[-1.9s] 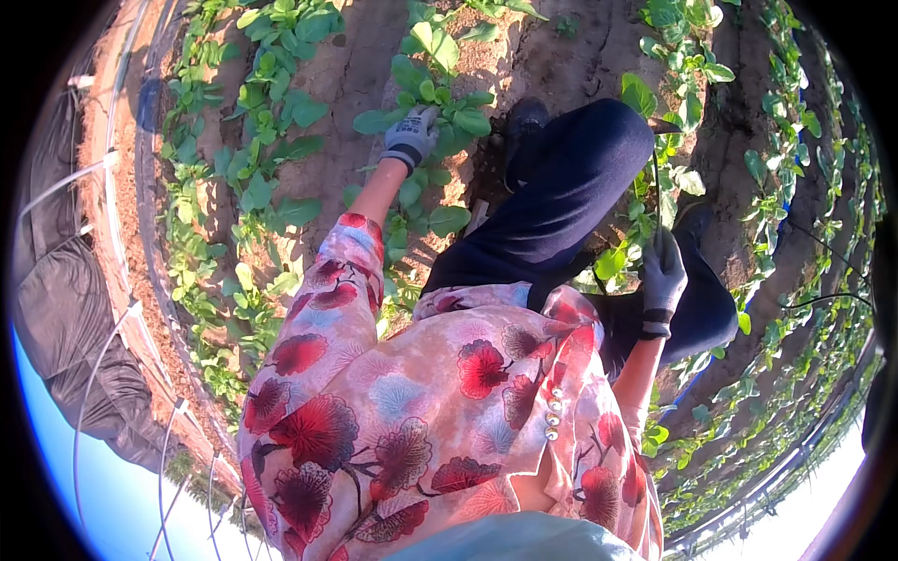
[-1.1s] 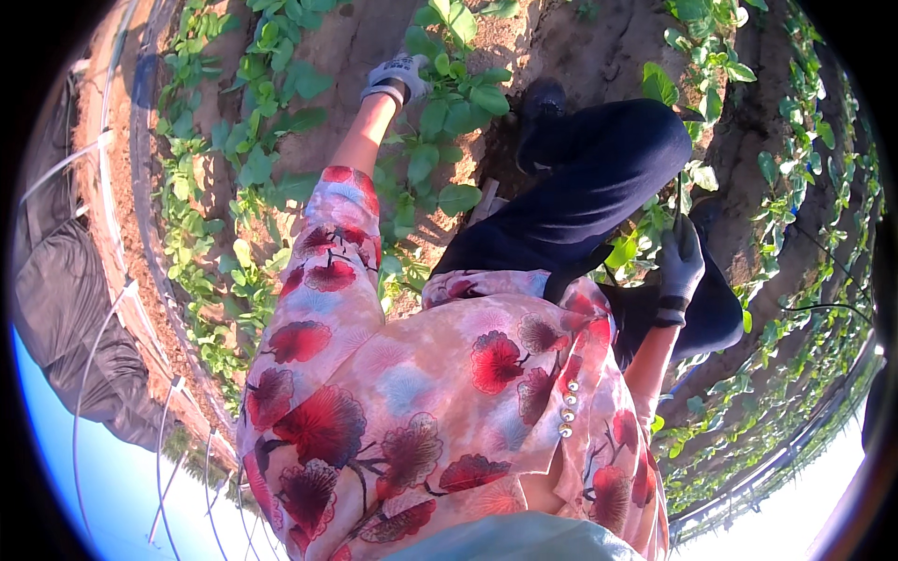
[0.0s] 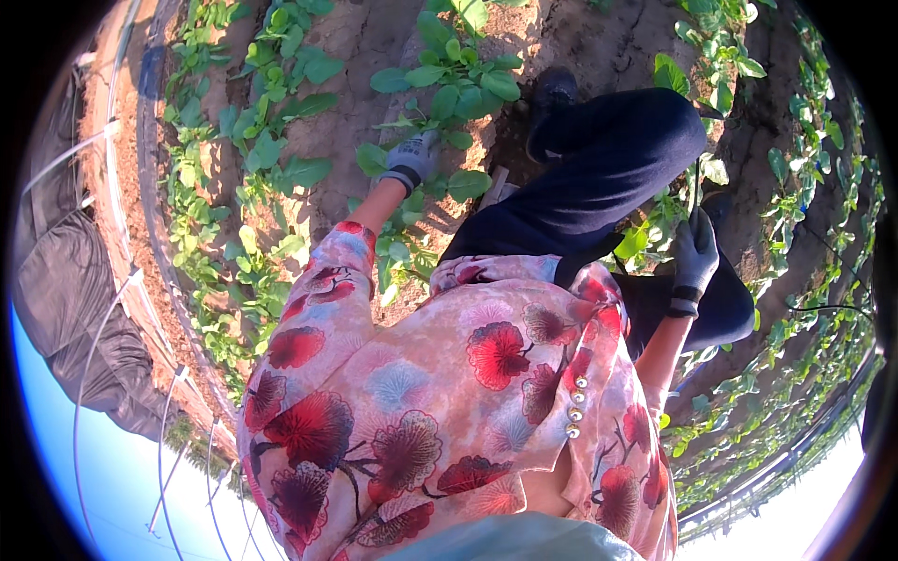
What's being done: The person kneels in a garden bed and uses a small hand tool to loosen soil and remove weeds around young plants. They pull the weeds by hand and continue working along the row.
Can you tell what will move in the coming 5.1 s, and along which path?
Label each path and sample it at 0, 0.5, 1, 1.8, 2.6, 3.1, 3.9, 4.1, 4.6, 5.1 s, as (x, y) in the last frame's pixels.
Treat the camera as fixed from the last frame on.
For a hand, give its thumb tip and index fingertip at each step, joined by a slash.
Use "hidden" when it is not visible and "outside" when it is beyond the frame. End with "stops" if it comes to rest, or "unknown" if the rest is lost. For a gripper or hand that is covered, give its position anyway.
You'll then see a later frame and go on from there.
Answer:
small metal hand hoe: (697, 174) (692, 176) (690, 175) (685, 178) (683, 189) (687, 189) (689, 186) (691, 189) stops
small weed sprig with pale leaves: hidden hidden hidden hidden hidden (428, 144) (363, 76) (391, 80) hidden hidden
left hand: (433, 150)/(431, 133) (411, 127)/(407, 110) (447, 159)/(438, 149) (439, 124)/(430, 132) (433, 127)/(423, 132) (442, 136)/(432, 138) (366, 96)/(356, 89) (386, 97)/(377, 81) (414, 113)/(423, 104) (423, 112)/(430, 102)

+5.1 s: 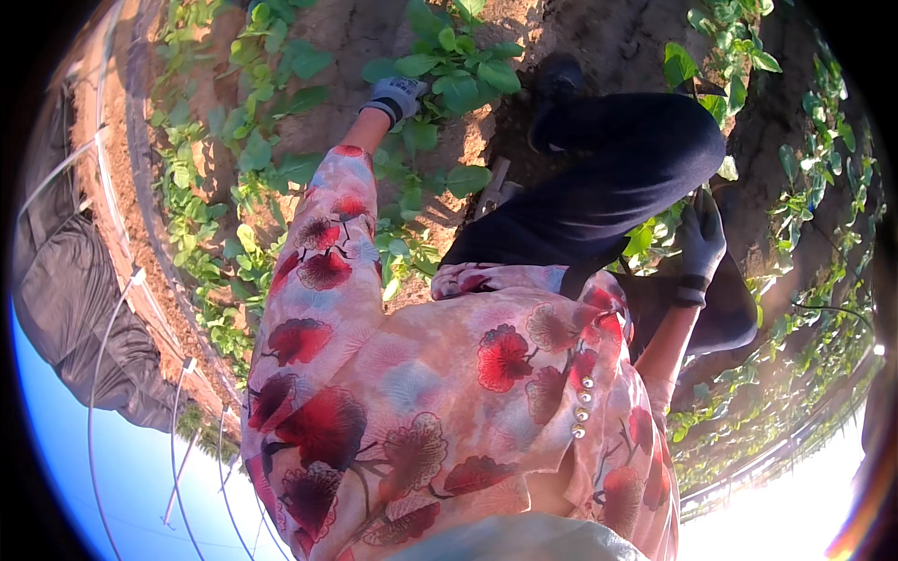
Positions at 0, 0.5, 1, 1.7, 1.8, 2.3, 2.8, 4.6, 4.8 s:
small metal hand hoe: (700, 191) (698, 185) (701, 109) (706, 116) (691, 95) (697, 100) (697, 95) (699, 100) (701, 104)
weed with an oval green leaf: (417, 65) (394, 6) hidden hidden hidden hidden hidden hidden hidden
small thin green weed: hidden hidden hidden (397, 104) (330, 82) hidden hidden hidden hidden
left hand: (414, 102)/(422, 90) (385, 20)/(389, 14) (472, 32)/(475, 28) (394, 113)/(386, 102) (328, 89)/(317, 86) (437, 55)/(426, 45) (434, 50)/(420, 50) (443, 67)/(432, 53) (451, 60)/(442, 55)

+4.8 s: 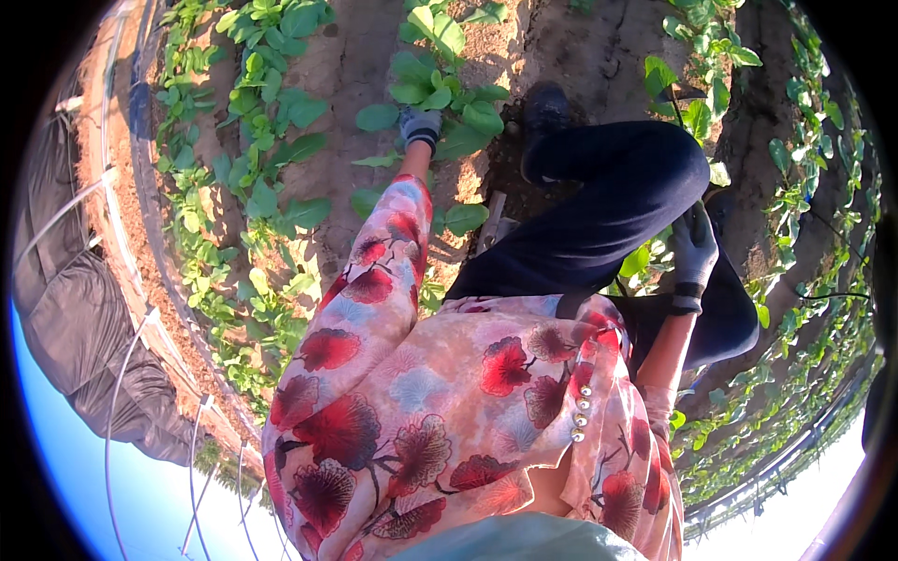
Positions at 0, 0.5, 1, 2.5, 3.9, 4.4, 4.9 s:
small metal hand hoe: (676, 109) (668, 104) (675, 109) (685, 118) (803, 373) (755, 443) (784, 429)
left hand: (435, 100)/(427, 96) (427, 104)/(421, 104) (426, 108)/(418, 105) (432, 118)/(418, 111) (816, 120)/(842, 124) (740, 374)/(750, 369) (758, 175)/(760, 166)
right hand: (680, 215)/(690, 199) (675, 211)/(685, 195) (679, 211)/(691, 196) (683, 212)/(695, 197) (768, 382)/(778, 387) (718, 443)/(726, 449) (748, 428)/(758, 432)

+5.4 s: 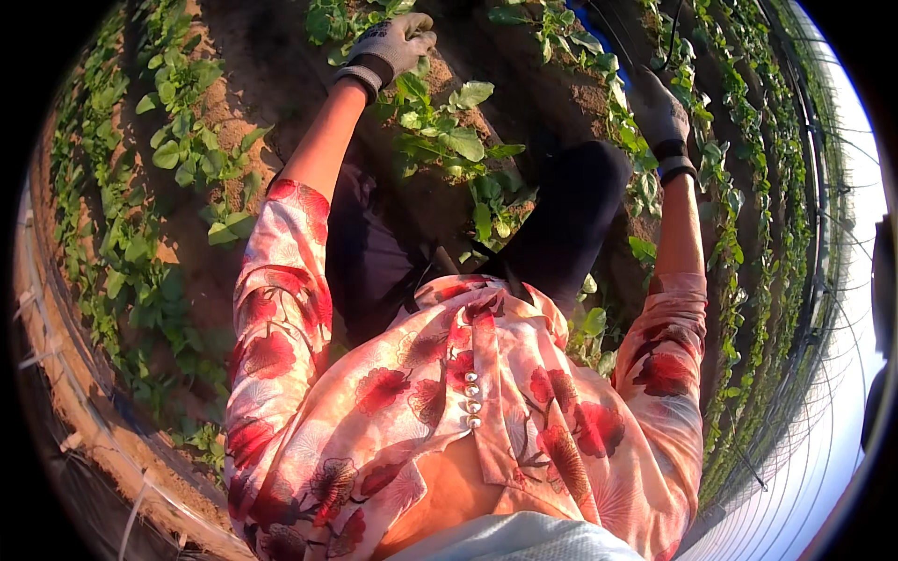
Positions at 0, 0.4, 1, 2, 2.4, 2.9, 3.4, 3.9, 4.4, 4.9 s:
small metal hand hoe: (615, 36) (508, 82) (531, 104) (511, 128) (484, 87) (520, 114) (496, 77) (542, 117) (572, 91) (566, 92)
left hand: (429, 37)/(426, 21) (456, 10)/outside (457, 21)/(451, 5) (445, 20)/(438, 3) (432, 22)/(428, 7) (437, 18)/(433, 4) (446, 30)/(442, 14) (449, 31)/(445, 15) (449, 45)/(442, 28) (450, 50)/(451, 34)
right hand: (633, 92)/(637, 71) (526, 109)/(529, 96) (539, 132)/(538, 113) (513, 148)/(515, 143) (492, 109)/(496, 102) (520, 140)/(527, 131) (499, 100)/(502, 90) (523, 150)/(540, 139) (544, 119)/(563, 115) (541, 121)/(557, 117)

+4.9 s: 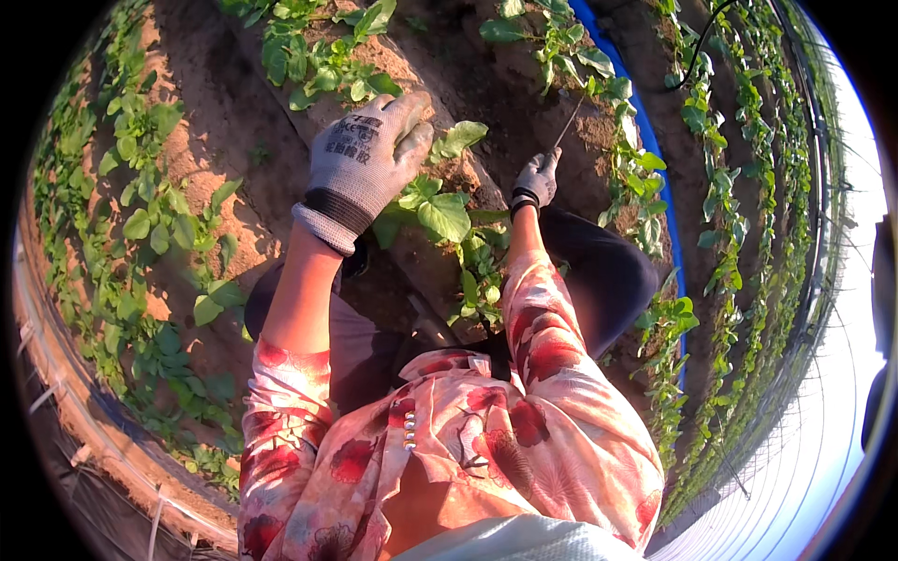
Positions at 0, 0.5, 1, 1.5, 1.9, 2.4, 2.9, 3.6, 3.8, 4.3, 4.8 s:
small metal hand hoe: (570, 122) (577, 120) (565, 122) (531, 129) (492, 128) (494, 151) (498, 156) (516, 162) (500, 144) (541, 196) (521, 158)
left hand: (424, 129)/(425, 101) (431, 129)/(425, 97) (437, 141)/(431, 106) (430, 133)/(434, 105) (434, 137)/(437, 105) (434, 134)/(434, 102) (434, 91)/(428, 57) (444, 116)/(438, 86) (421, 149)/(420, 114) (392, 150)/(397, 116) (374, 154)/(378, 120)
right hand: (540, 157)/(559, 150) (544, 151)/(562, 148) (539, 157)/(554, 151) (516, 173)/(532, 161) (492, 160)/(497, 154) (499, 175)/(504, 167) (504, 186)/(508, 178) (514, 185)/(516, 177) (513, 175)/(514, 166) (542, 218)/(546, 210) (530, 189)/(538, 179)

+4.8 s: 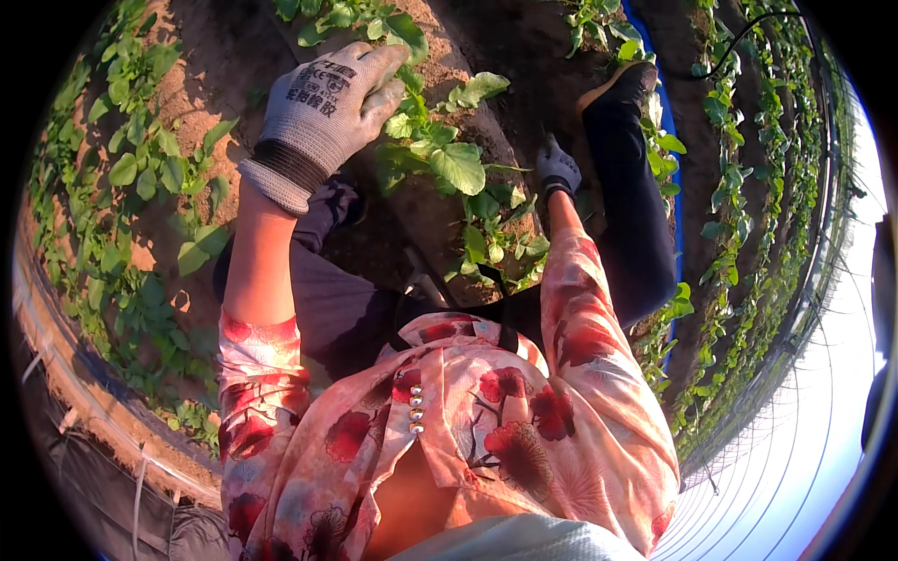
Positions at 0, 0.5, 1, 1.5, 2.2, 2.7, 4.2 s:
small metal hand hoe: (540, 118) (563, 162) (540, 142) (543, 153) (557, 117) (565, 181) (502, 71)
left hand: (399, 86)/(408, 51) (433, 80)/(441, 44) (416, 92)/(419, 55) (429, 80)/(433, 47) (414, 76)/(415, 43) (429, 75)/(430, 43) (438, 91)/(440, 57)
right hand: (545, 150)/(554, 142) (569, 196)/(567, 179) (534, 161)/(541, 169) (550, 177)/(551, 176) (563, 154)/(569, 154) (575, 201)/(579, 197) (506, 90)/(514, 92)

